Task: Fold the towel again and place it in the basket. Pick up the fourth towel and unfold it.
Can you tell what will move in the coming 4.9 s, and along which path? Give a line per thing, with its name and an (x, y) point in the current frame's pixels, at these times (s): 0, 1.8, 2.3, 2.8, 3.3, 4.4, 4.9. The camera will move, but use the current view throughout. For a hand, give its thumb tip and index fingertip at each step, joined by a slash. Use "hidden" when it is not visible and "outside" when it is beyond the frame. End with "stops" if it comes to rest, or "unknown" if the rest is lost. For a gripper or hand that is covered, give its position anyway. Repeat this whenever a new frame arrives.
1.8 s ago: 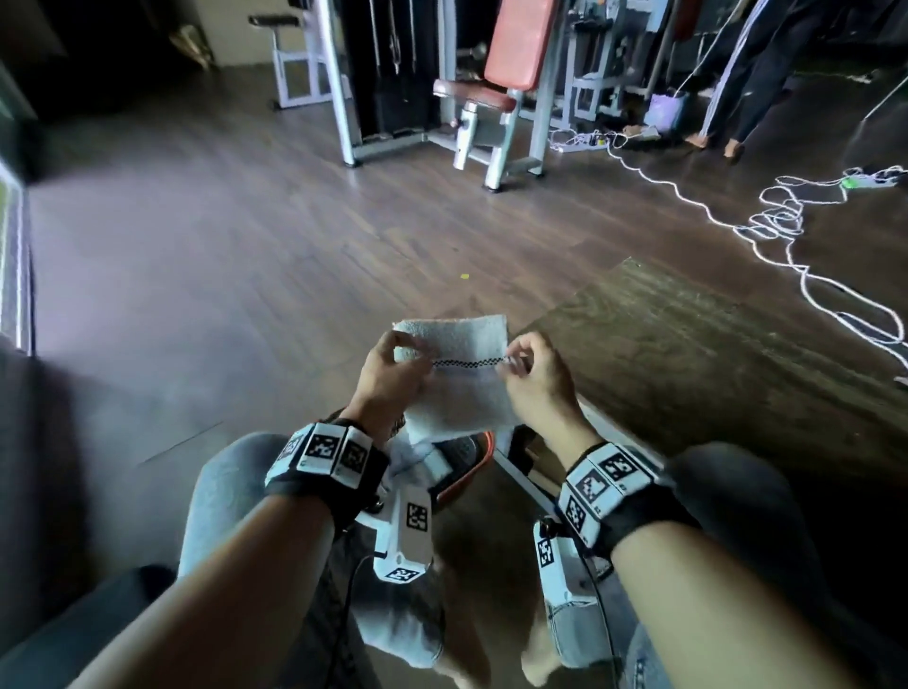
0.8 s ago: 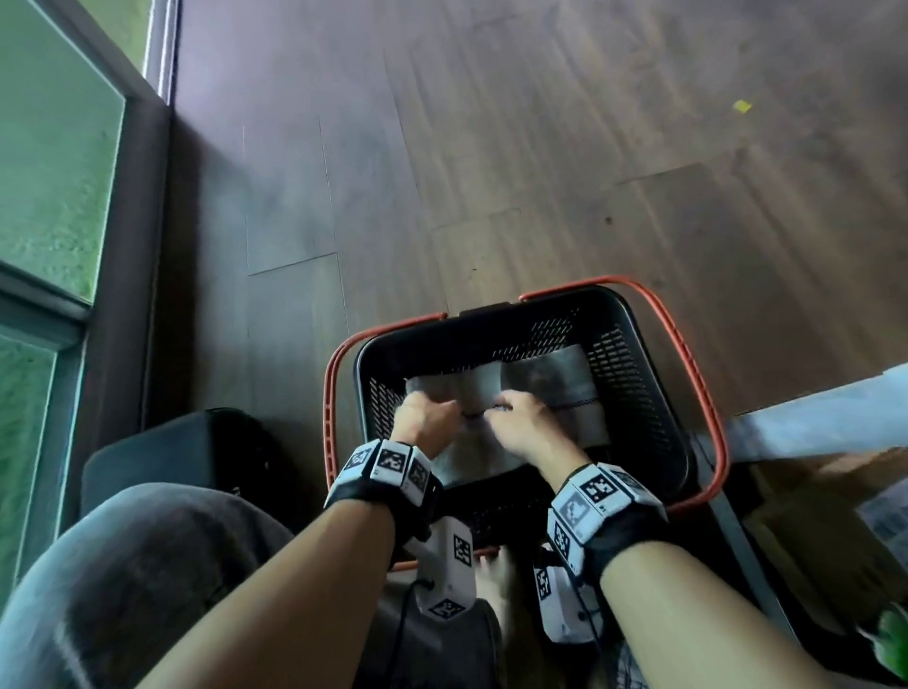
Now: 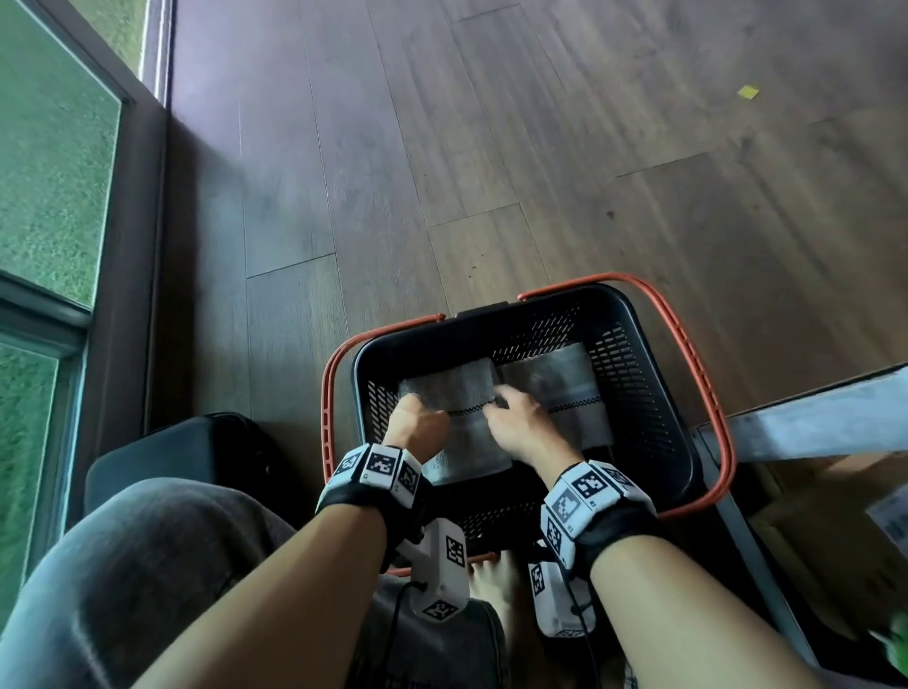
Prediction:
white towel with checkered stripe: (457, 419) outside hidden hidden hidden hidden hidden

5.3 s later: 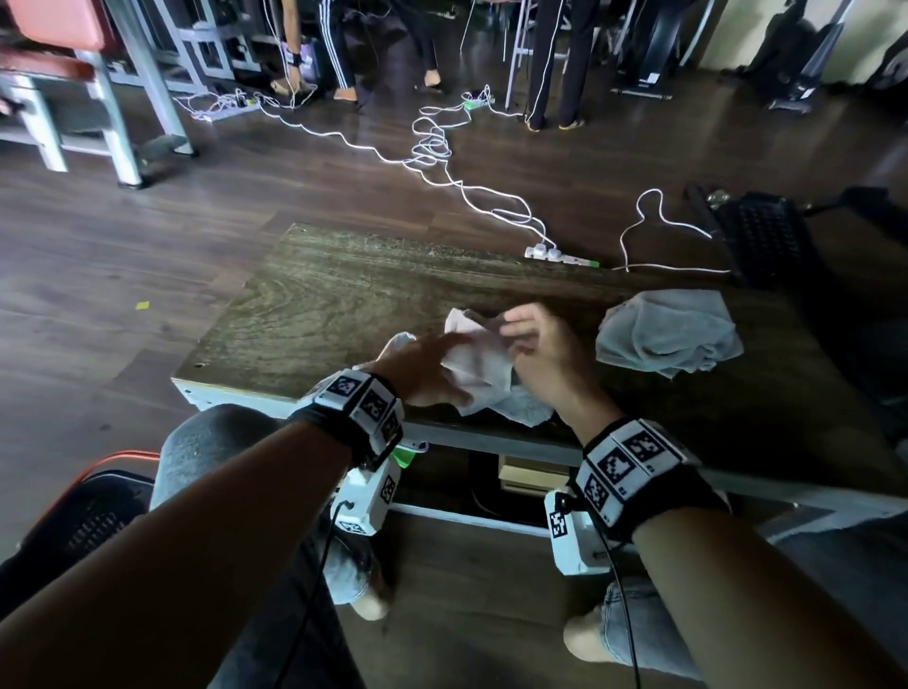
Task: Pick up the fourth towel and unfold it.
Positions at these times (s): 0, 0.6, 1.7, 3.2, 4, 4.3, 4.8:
white towel with checkered stripe: (482, 369) (418, 340) (433, 354) (436, 375) (426, 389) (424, 397) (419, 378)
left hand: (464, 406)/(466, 348) (358, 309)/(340, 293) (450, 299)/(431, 263) (423, 269)/(433, 274) (331, 284)/(303, 324) (362, 355)/(344, 352) (386, 363)/(377, 366)
right hand: (511, 353)/(509, 321) (489, 382)/(488, 359) (478, 309)/(479, 306) (483, 323)/(482, 319) (544, 315)/(538, 333) (508, 350)/(514, 372) (455, 362)/(455, 367)

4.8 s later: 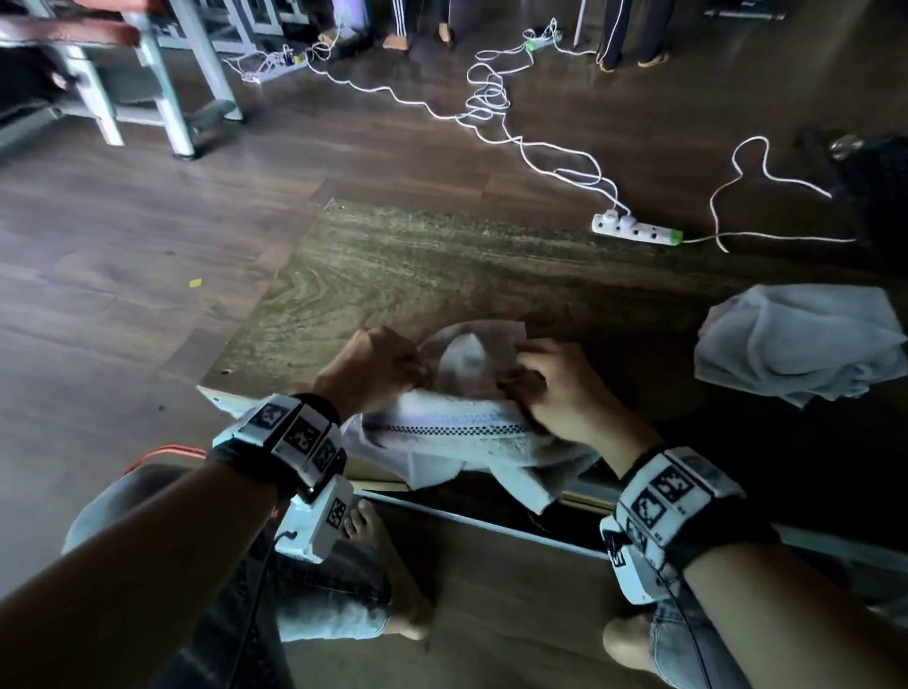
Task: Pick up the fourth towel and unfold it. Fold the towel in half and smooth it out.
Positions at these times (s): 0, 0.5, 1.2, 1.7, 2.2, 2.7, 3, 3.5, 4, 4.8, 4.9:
white towel with checkered stripe: (468, 412) (571, 175) (595, 130) (559, 266) (543, 365) (535, 462) (543, 405) (542, 356) (534, 369) (552, 413) (571, 416)
left hand: (429, 376)/(419, 377) (528, 118)/(504, 120) (492, 34)/(485, 34) (411, 266)/(422, 263) (371, 341)/(382, 342) (384, 414)/(384, 420) (410, 321)/(413, 324) (469, 217)/(458, 229) (452, 283)/(452, 271) (504, 369)/(507, 355) (565, 362)/(577, 351)
right hand: (512, 378)/(512, 383) (644, 156)/(647, 157) (743, 103)/(745, 116) (692, 305)/(697, 322) (745, 400)/(748, 418) (726, 462)/(729, 483) (735, 350)/(733, 366) (673, 255)/(678, 258) (622, 292)/(626, 286) (655, 381)/(664, 376) (639, 369)/(637, 364)

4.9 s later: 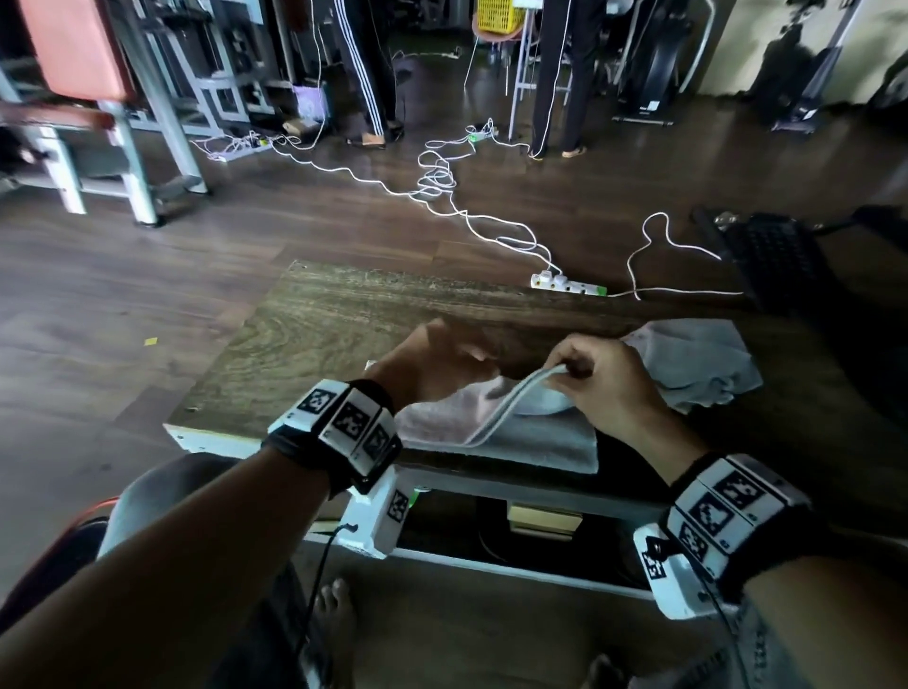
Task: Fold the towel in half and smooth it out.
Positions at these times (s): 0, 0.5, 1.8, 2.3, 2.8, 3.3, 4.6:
white towel with checkered stripe: (499, 422) (506, 415) (490, 404) (496, 404) (506, 395) (487, 398) (480, 403)
left hand: (491, 377)/(499, 366) (513, 349)/(514, 339) (499, 346)/(504, 340) (522, 357)/(514, 346) (469, 373)/(467, 365) (389, 354)/(394, 348) (372, 367)/(379, 371)
right hand: (550, 381)/(545, 375) (528, 340)/(521, 336) (513, 340)/(515, 324) (528, 332)/(526, 330) (593, 308)/(592, 301) (602, 324)/(604, 323) (596, 327)/(601, 329)

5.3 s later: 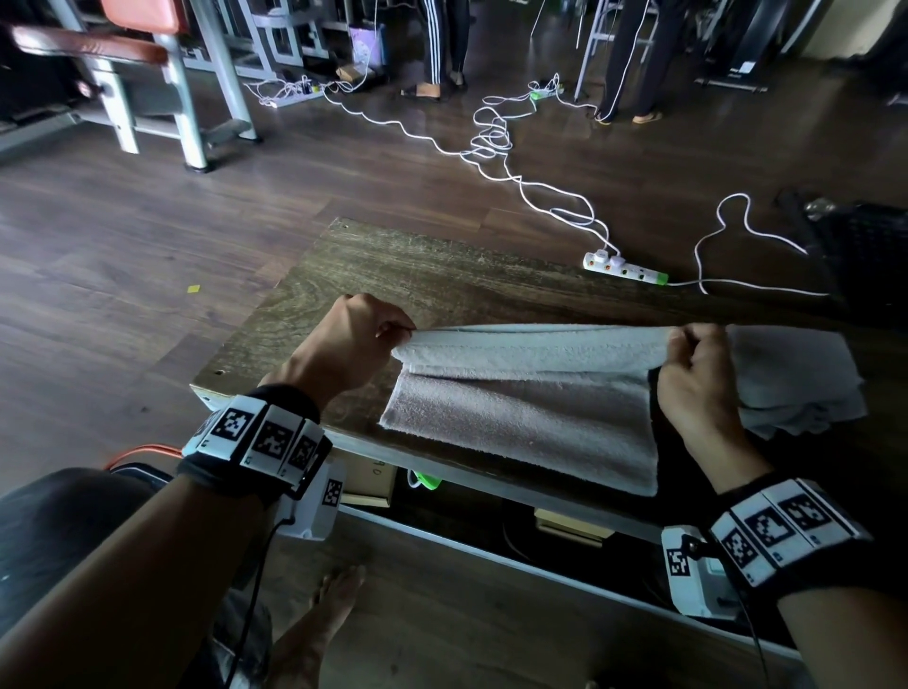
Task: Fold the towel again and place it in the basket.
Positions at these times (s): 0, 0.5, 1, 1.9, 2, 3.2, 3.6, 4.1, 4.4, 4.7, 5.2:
white towel with checkered stripe: (528, 398) (547, 341) (597, 170) (539, 477) (542, 467) (537, 444) (544, 443) (538, 381) (532, 398) stops
left hand: (402, 329)/(414, 325) (409, 186)/(426, 202) (392, 122)/(407, 134) (388, 410)/(394, 425) (404, 393)/(408, 406) (441, 363)/(438, 366) (445, 365)/(439, 360) (410, 388)/(415, 375) (423, 406)/(397, 416) (419, 387)/(397, 395) (451, 427)/(444, 426)
right hand: (680, 331)/(679, 331) (732, 216)/(716, 221) (825, 181)/(811, 183) (723, 432)/(716, 436) (712, 425)/(706, 433) (663, 404)/(663, 411) (676, 397)/(671, 405) (671, 438)/(672, 419) (659, 447)/(667, 463) (668, 451)/(671, 466) (624, 468)/(625, 472)

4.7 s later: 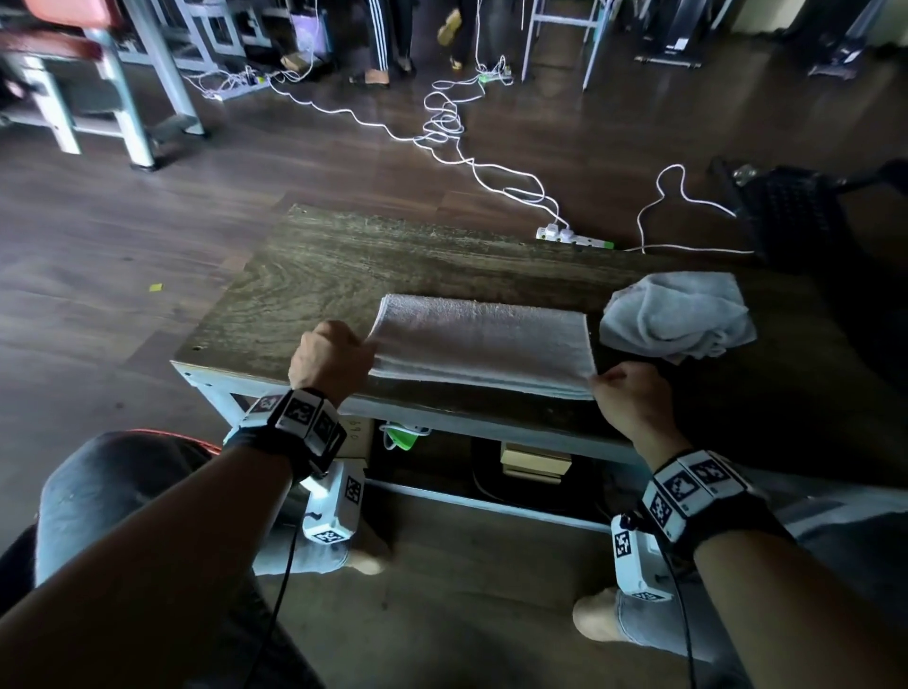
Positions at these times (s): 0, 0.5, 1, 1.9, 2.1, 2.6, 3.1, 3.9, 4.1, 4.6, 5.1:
white towel with checkered stripe: (482, 345) (484, 347) (479, 365) (481, 364) (486, 365) (467, 358) (474, 350) (489, 343) (490, 354) (491, 351) (483, 349)
left hand: (381, 343)/(363, 353) (411, 374)/(406, 375) (488, 363)/(481, 331) (444, 353)/(436, 320) (442, 353)/(432, 321) (438, 360)/(387, 345) (429, 342)/(434, 338) (456, 317)/(442, 344) (452, 327)/(440, 345) (450, 320)/(437, 330) (453, 315)/(442, 306)
right hand: (593, 378)/(597, 390) (558, 394)/(560, 398) (483, 371)/(487, 338) (530, 360)/(558, 333) (536, 360)/(564, 336) (520, 398)/(509, 351) (477, 428)/(471, 389) (512, 345)/(518, 364) (513, 353)/(517, 366) (515, 335)/(525, 351) (516, 340)/(531, 330)

